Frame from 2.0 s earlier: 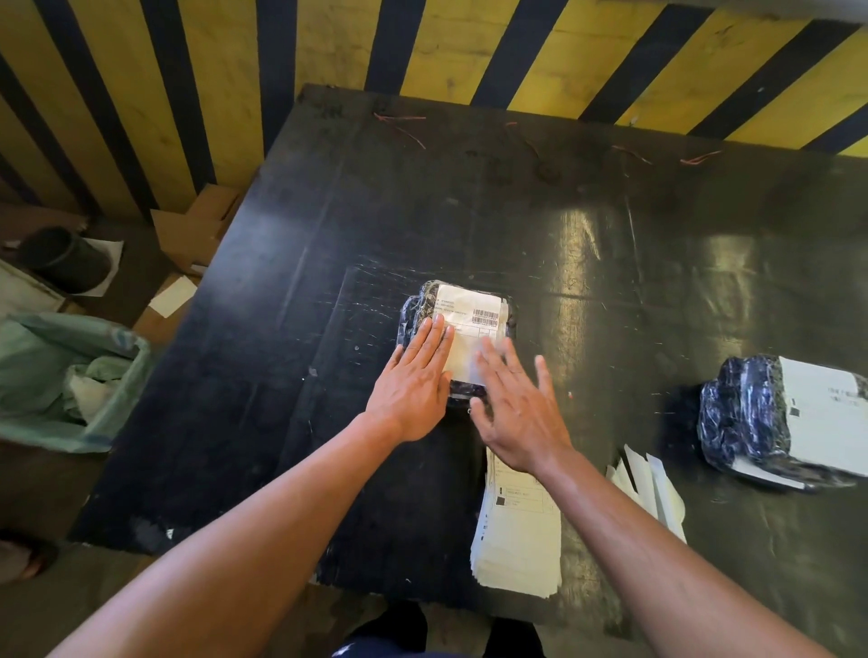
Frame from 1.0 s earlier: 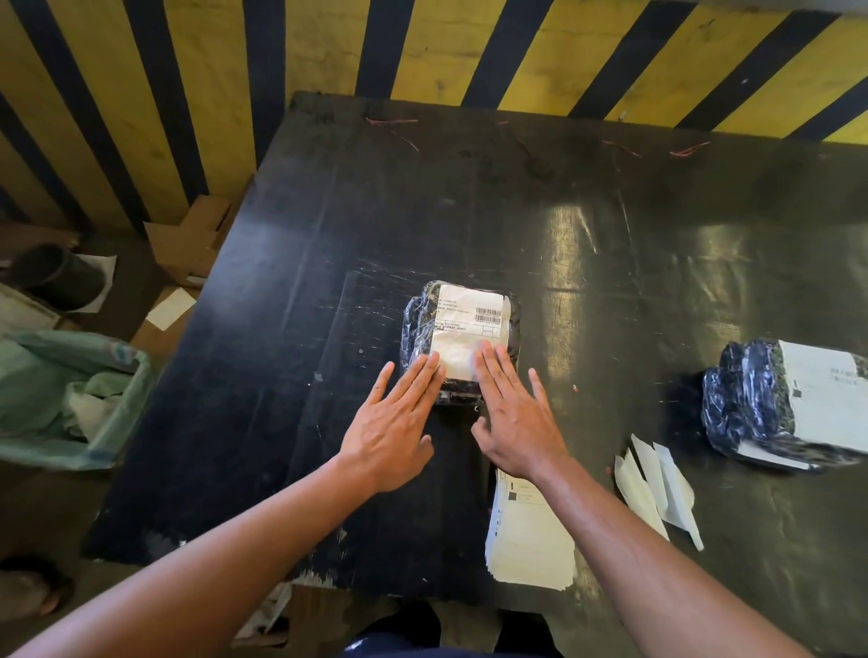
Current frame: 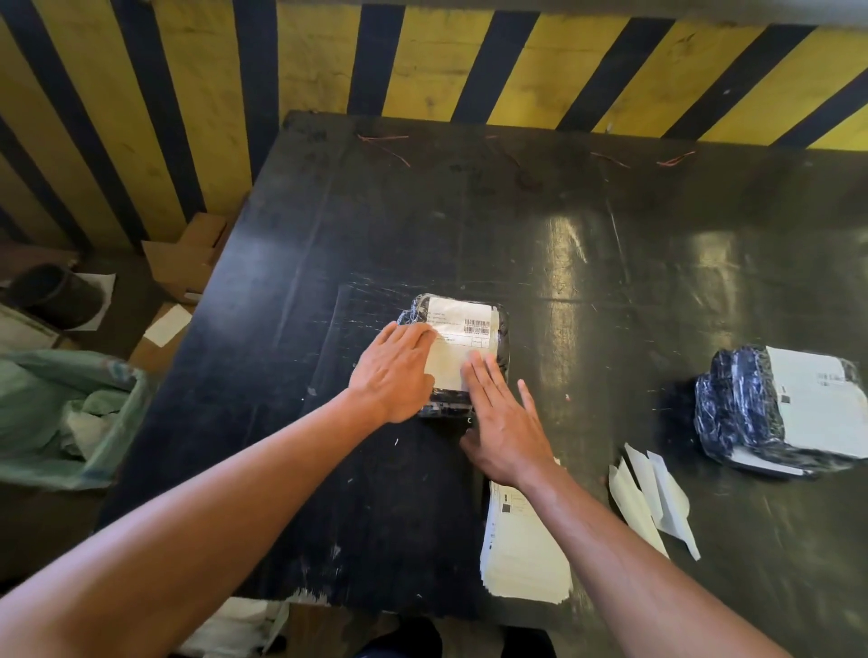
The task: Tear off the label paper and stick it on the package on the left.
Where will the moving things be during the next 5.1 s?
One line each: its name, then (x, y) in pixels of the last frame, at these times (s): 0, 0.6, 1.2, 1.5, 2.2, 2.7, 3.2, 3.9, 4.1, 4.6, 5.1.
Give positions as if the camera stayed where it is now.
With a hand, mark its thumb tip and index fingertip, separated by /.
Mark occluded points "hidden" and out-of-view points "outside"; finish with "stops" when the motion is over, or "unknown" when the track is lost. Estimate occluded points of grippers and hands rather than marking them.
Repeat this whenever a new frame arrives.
small black plastic-wrapped package: (457, 349) (457, 349) (457, 349) (454, 340) (523, 334) (629, 383) (639, 388) stops
white shipping label: (529, 532) (529, 532) (529, 532) (529, 532) (529, 532) (529, 532) (529, 532) (528, 514) (529, 503) (558, 492) (548, 468)
left hand: (427, 372)/(433, 330) (472, 342)/(464, 303) (414, 352)/(392, 342) (420, 354)/(411, 359) (486, 357)/(476, 356) (596, 405)/(586, 394) (589, 408)/(574, 391) (505, 521)/(490, 507) (506, 524)/(488, 507) (513, 481)/(497, 478) (535, 438)/(538, 431)
right hand: (470, 429)/(471, 358) (471, 428)/(473, 359) (487, 377)/(517, 343) (487, 354)/(502, 362) (564, 350)/(563, 348) (672, 407)/(675, 400) (673, 428)/(688, 401) (550, 514)/(568, 522) (559, 520)/(566, 530) (586, 505)/(587, 509) (630, 434)/(614, 436)

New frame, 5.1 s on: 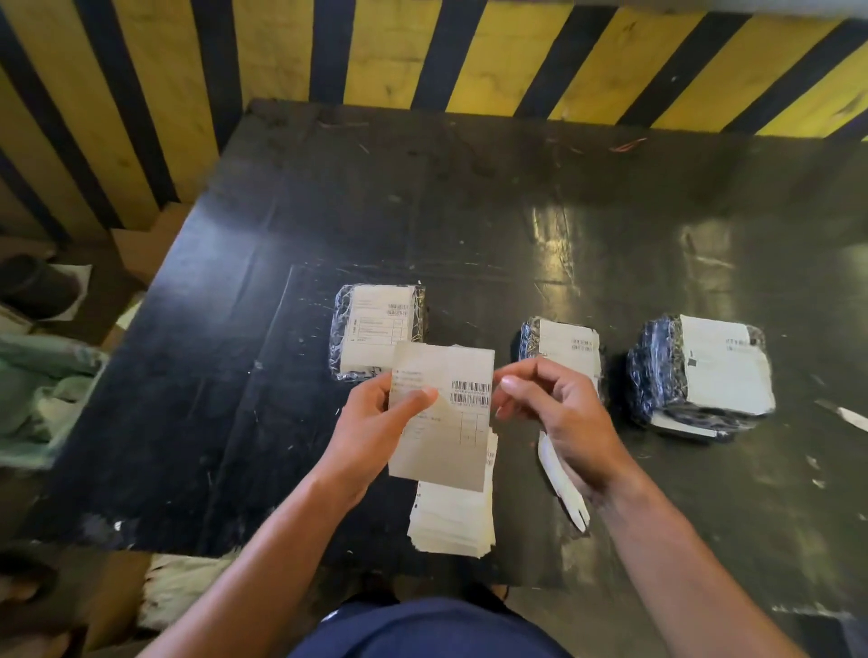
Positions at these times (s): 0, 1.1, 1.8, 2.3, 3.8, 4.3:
white shipping label: (441, 415) (431, 423) (462, 398) (484, 400) (365, 355) (441, 419)
glossy label backing paper: hidden hidden hidden hidden (617, 377) (573, 452)
left hand: (427, 387)/(433, 381) (420, 389)/(431, 385) (433, 382)/(419, 354) (483, 402)/(481, 394) (336, 350)/(345, 347) (410, 398)/(418, 400)
right hand: (503, 377)/(494, 381) (501, 372)/(497, 383) (490, 386)/(495, 394) (484, 389)/(487, 399) (675, 387)/(688, 390) (624, 442)/(626, 445)

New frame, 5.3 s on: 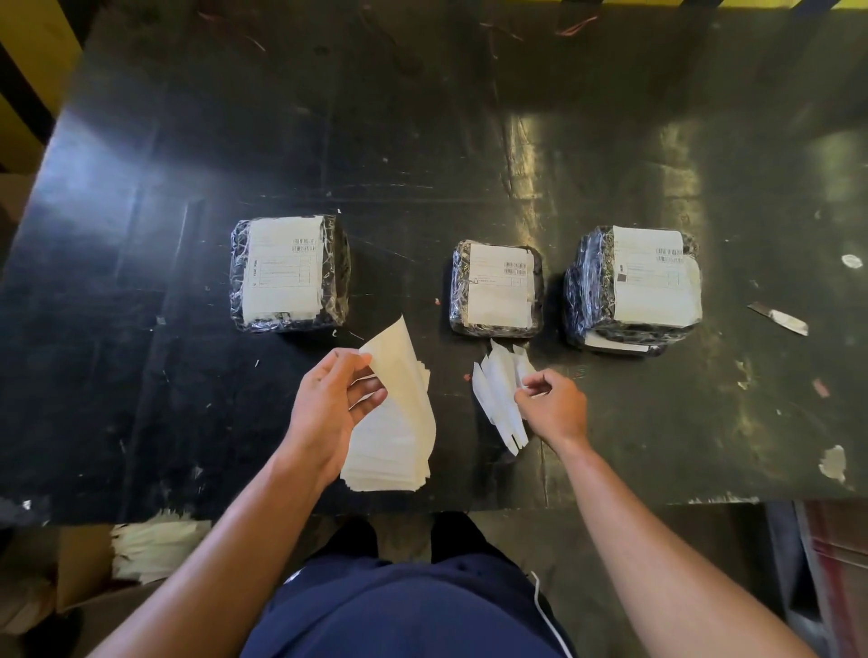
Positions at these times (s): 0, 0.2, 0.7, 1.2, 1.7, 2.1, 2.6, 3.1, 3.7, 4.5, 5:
white shipping label: (400, 383) (402, 379) (376, 362) (361, 346) (333, 348) (296, 289) (285, 268) stops
left hand: (364, 353)/(374, 358) (365, 349)/(375, 353) (339, 348)/(353, 346) (295, 332)/(291, 328) (280, 347)/(283, 354) (253, 278)/(250, 285) (247, 249)/(239, 257) (250, 252)/(228, 255) (256, 300)/(258, 262) stops
right hand: (519, 395)/(521, 390) (522, 386)/(522, 381) (382, 389)/(395, 389) (397, 347)/(400, 352) (363, 339)/(368, 348) (320, 278)/(327, 284) (305, 250)/(309, 254) (307, 256)/(321, 256) (272, 257)/(278, 219) (278, 295)/(278, 248) (270, 339)/(268, 279)

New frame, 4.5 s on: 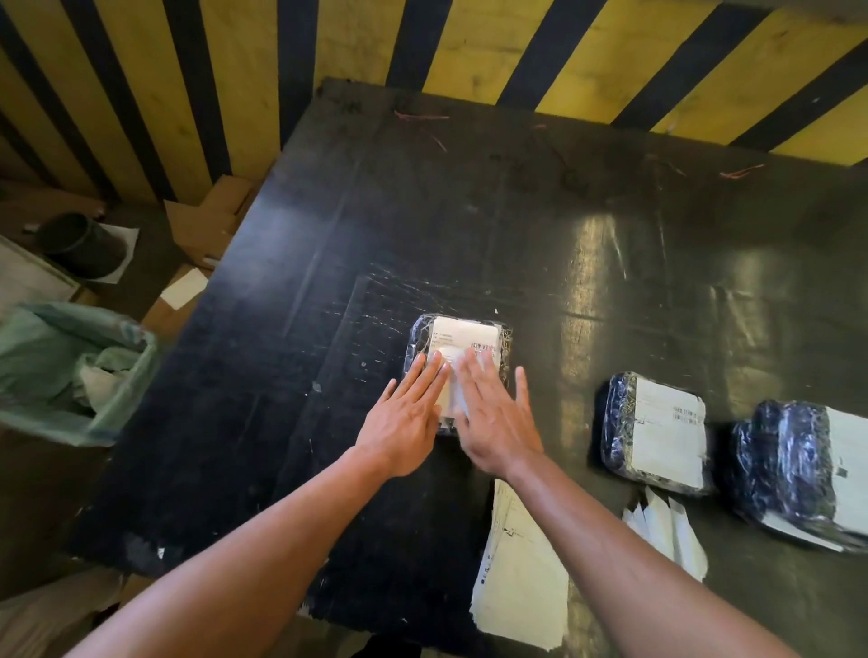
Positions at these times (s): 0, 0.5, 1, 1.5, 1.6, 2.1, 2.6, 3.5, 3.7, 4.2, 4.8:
thick black plastic-wrapped package: (457, 372) (457, 372) (457, 372) (457, 372) (457, 372) (457, 372) (457, 372) (463, 350) (472, 337) (606, 390) (701, 426)
white shipping label: (461, 369) (461, 369) (461, 369) (461, 369) (461, 369) (461, 369) (461, 369) (466, 341) (476, 326) (614, 385) (713, 422)
left hand: (438, 405)/(444, 361) (439, 401)/(443, 358) (460, 441)/(462, 388) (449, 447)/(463, 382) (442, 437)/(458, 374) (466, 400)/(469, 345) (466, 362)/(470, 316) (434, 348)/(413, 357) (444, 322)/(422, 334) (569, 414)/(553, 391) (641, 450)/(606, 409)
right hand: (460, 402)/(467, 353) (446, 447)/(458, 387) (469, 452)/(476, 389) (473, 464)/(477, 391) (476, 461)/(477, 388) (477, 456)/(482, 386) (478, 456)/(480, 384) (495, 353)/(507, 374) (509, 334)/(519, 358) (639, 419)/(645, 417) (723, 476)/(751, 450)

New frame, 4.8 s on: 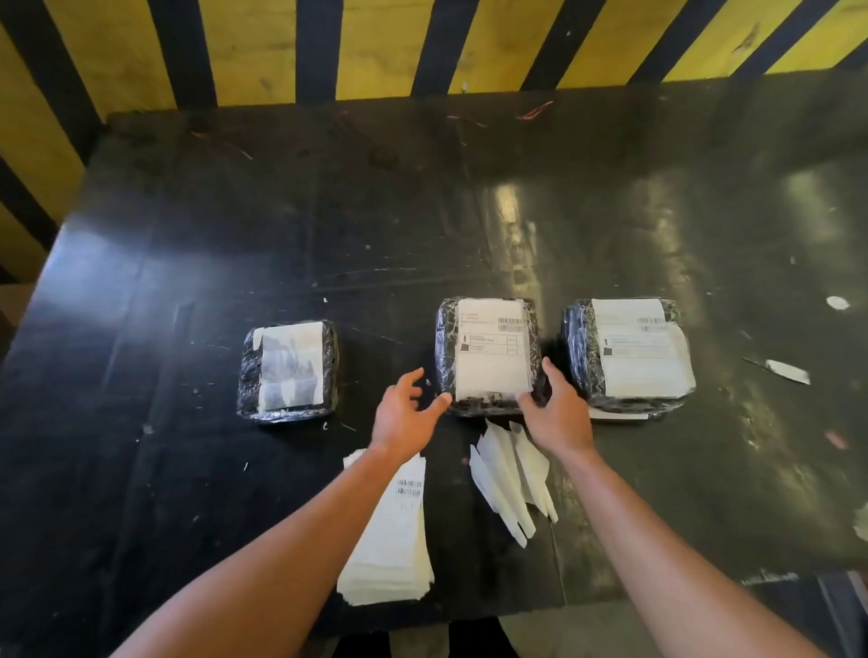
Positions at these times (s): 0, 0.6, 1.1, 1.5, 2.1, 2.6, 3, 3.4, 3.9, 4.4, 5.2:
white shipping label: (388, 522) (390, 513) (392, 523) (402, 511) (330, 494) (317, 495) (321, 496) (325, 495) (355, 479) (350, 466) (334, 460)
left hand: (446, 393)/(418, 366) (356, 528)/(343, 518) (355, 538)/(340, 522) (340, 514)/(323, 500) (299, 463)/(303, 448) (287, 459)/(296, 444) (293, 456)/(301, 440) (300, 457)/(305, 443) (349, 488)/(341, 470) (335, 469)/(338, 470) (286, 463)/(299, 466)
right hand: (520, 392)/(544, 360) (402, 509)/(425, 510) (418, 516)/(423, 523) (420, 507)/(429, 511) (376, 463)/(375, 471) (373, 437)/(370, 448) (374, 444)/(374, 457) (376, 450)/(383, 470) (345, 464)/(340, 487) (357, 459)/(351, 485) (418, 445)/(420, 454)

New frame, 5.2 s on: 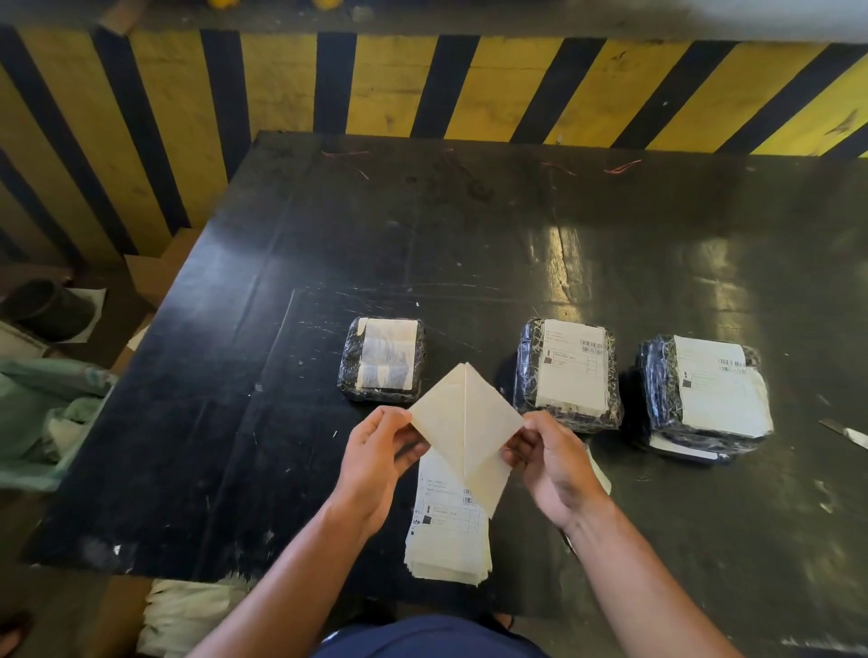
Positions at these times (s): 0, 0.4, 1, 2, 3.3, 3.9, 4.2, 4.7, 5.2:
white shipping label: (442, 423) (412, 407) (408, 431) (486, 462) (410, 432) (384, 356) (382, 350) (383, 352) (384, 345)
glossy label backing paper: (491, 423) (516, 425) (603, 462) (599, 481) stops
left hand: (408, 415)/(418, 420) (352, 407)/(364, 402) (361, 418)/(375, 417) (440, 441)/(451, 443) (379, 427)/(379, 431) (363, 346)/(357, 350) (363, 342)/(356, 343) (365, 344)/(344, 338) (378, 381)/(374, 345)
right hand: (517, 423)/(523, 428) (568, 436)/(570, 439) (631, 454)/(630, 470) (516, 492)/(530, 490) (439, 431)/(442, 437) (411, 356)/(413, 360) (407, 349)/(409, 354) (409, 350)/(427, 353) (379, 354)/(382, 323)

